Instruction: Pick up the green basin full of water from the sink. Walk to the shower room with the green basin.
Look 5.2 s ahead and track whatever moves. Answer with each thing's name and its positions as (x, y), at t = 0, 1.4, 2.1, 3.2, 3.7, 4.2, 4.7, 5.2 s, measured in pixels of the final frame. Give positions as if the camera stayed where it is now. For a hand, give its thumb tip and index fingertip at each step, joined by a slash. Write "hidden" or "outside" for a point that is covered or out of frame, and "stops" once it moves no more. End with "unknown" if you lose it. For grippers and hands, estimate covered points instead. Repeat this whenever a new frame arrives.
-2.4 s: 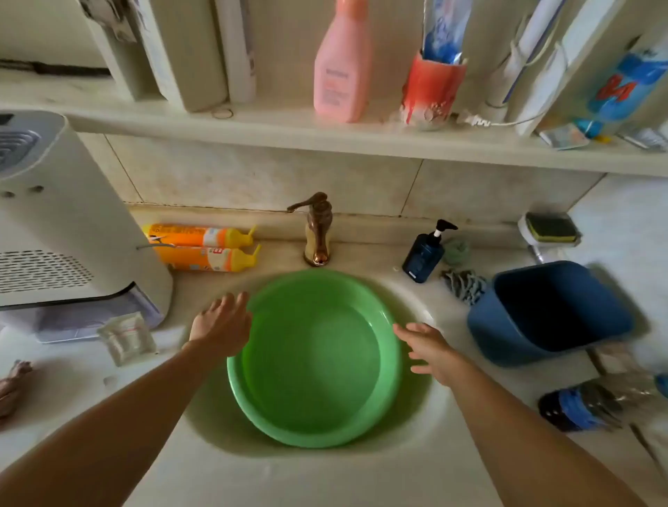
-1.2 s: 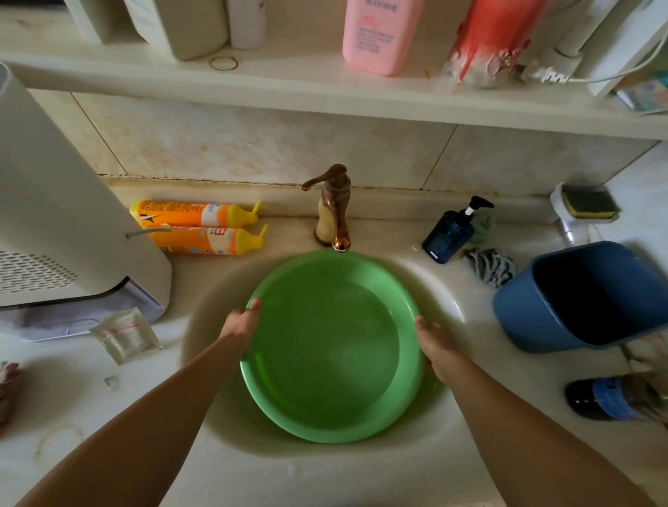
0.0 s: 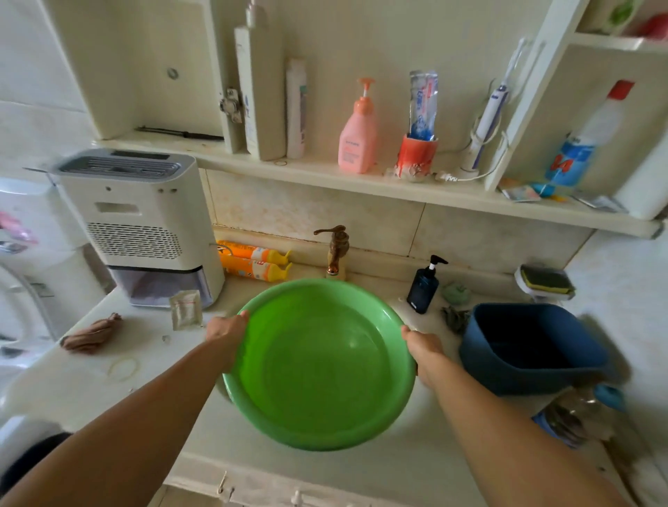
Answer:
green plastic basin: (319, 364) outside outside outside outside outside outside hidden
left hand: (248, 311)/(241, 329) outside outside unknown
right hand: (400, 329)/(405, 343) (67, 381)/(86, 387) outside outside outside outside outside outside

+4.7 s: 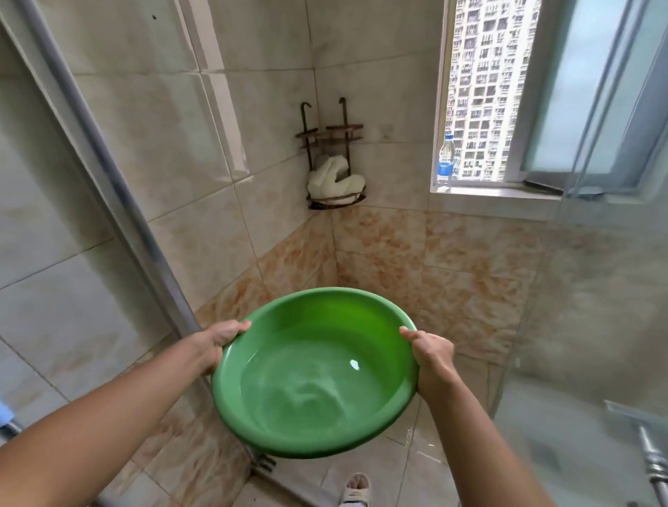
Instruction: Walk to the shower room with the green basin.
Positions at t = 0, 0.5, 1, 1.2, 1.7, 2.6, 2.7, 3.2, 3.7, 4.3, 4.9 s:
green plastic basin: (315, 372) (323, 316) (348, 290) (355, 297) (371, 288) (401, 251) (403, 242) (429, 238) (489, 238) (533, 240) (555, 260)
left hand: (250, 328)/(253, 347) (275, 280)/(279, 290) (299, 262)/(304, 271) (304, 268)/(307, 278) (320, 253)/(322, 263) (371, 213)/(375, 222) (374, 205)/(379, 215) (399, 202)/(406, 212) (456, 198)/(460, 208) (515, 200)/(516, 208) (544, 230)/(541, 237)
right hand: (396, 333)/(400, 340) (387, 287)/(391, 296) (409, 263)/(412, 269) (419, 273)/(422, 279) (436, 267)/(438, 276) (458, 240)/(463, 246) (460, 230)/(464, 236) (486, 226)/(492, 237) (554, 228)/(565, 241) (602, 239)/(625, 258) (623, 273)/(629, 281)

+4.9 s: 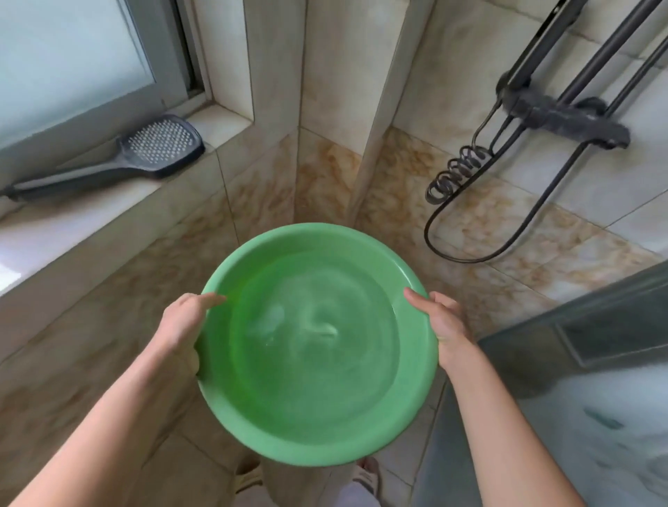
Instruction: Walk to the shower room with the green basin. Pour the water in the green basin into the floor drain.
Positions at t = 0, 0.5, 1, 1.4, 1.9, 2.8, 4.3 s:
green plastic basin: (317, 344) (343, 353) (340, 379) (340, 400) (341, 406) (339, 419) (338, 412)
left hand: (228, 297)/(226, 300) (275, 335)/(266, 344) (280, 355)/(276, 368) (286, 381)/(291, 387) (294, 389)/(299, 397) (290, 396)/(295, 407) (291, 387)/(290, 398)
right hand: (400, 297)/(414, 303) (397, 330)/(411, 330) (383, 373)/(390, 374) (379, 399)/(386, 399) (377, 406)/(384, 411) (375, 411)/(381, 416) (378, 403)/(383, 406)

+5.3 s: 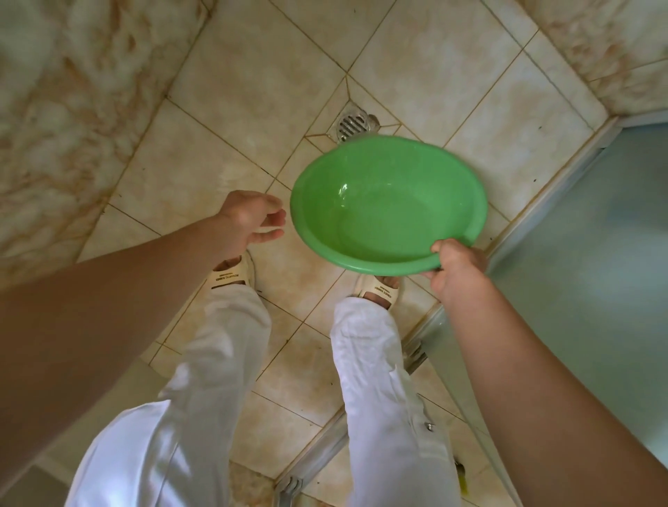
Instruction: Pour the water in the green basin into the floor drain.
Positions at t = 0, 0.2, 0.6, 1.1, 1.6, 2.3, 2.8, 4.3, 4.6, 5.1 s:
green plastic basin: (389, 205) (389, 207) (397, 206) (401, 172) (402, 123) (405, 135) (427, 137) hidden hidden hidden
left hand: (278, 207)/(281, 207) (292, 225)/(298, 225) (318, 246)/(320, 246) (350, 256)/(344, 252) (358, 248)/(356, 252) (274, 103)/(276, 147) (269, 147)/(240, 173) unknown
right hand: (427, 253)/(439, 242) (428, 250)/(439, 240) (427, 227)/(442, 234) (420, 192)/(441, 218) (408, 168)/(427, 155) (452, 219)/(425, 193) (487, 236)/(453, 215) unknown

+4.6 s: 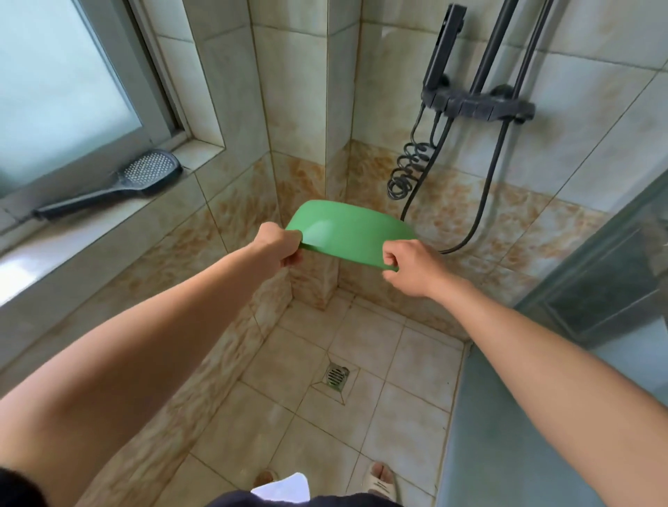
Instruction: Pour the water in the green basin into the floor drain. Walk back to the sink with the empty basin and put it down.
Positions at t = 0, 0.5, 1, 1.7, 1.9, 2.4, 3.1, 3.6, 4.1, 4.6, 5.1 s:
green plastic basin: (352, 233) (359, 230) (380, 273) (402, 311) (413, 359) (406, 469) outside outside hidden hidden hidden
left hand: (296, 240)/(292, 244) (307, 225)/(303, 235) (337, 230)/(337, 235) (326, 289)/(329, 296) (333, 299)/(340, 311) (353, 388)/(344, 394) outside outside outside outside outside
right hand: (385, 276)/(393, 270) (396, 279)/(407, 273) (424, 288)/(431, 278) (446, 335)/(450, 336) (455, 391)/(463, 396) outside outside outside unknown

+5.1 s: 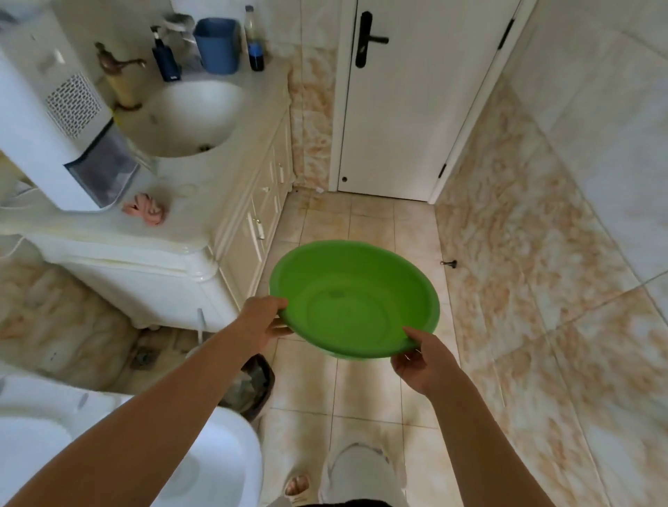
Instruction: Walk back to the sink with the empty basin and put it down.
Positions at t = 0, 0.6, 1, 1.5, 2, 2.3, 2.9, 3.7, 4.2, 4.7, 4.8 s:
green plastic basin: (354, 299) (354, 179) (351, 144) (341, 103) (317, 89) (295, 79) (245, 85) (197, 102) (199, 113) (199, 123) (199, 124)
left hand: (288, 306)/(285, 305) (306, 187)/(302, 188) (306, 152)/(301, 154) (303, 108)/(300, 111) (280, 88)/(280, 90) (259, 81)/(258, 85) (207, 94)/(207, 96) (167, 123)/(164, 121) (178, 133)/(179, 136) (181, 146)/(174, 157) (179, 147)/(172, 156)
right hand: (398, 332)/(398, 334) (402, 200)/(400, 205) (403, 157)/(401, 160) (387, 114)/(386, 116) (358, 84)/(358, 88) (328, 64)/(328, 72) (265, 60)/(264, 69) (212, 73)/(213, 80) (209, 86)/(212, 93) (210, 100)/(211, 101) (207, 100)/(210, 103)

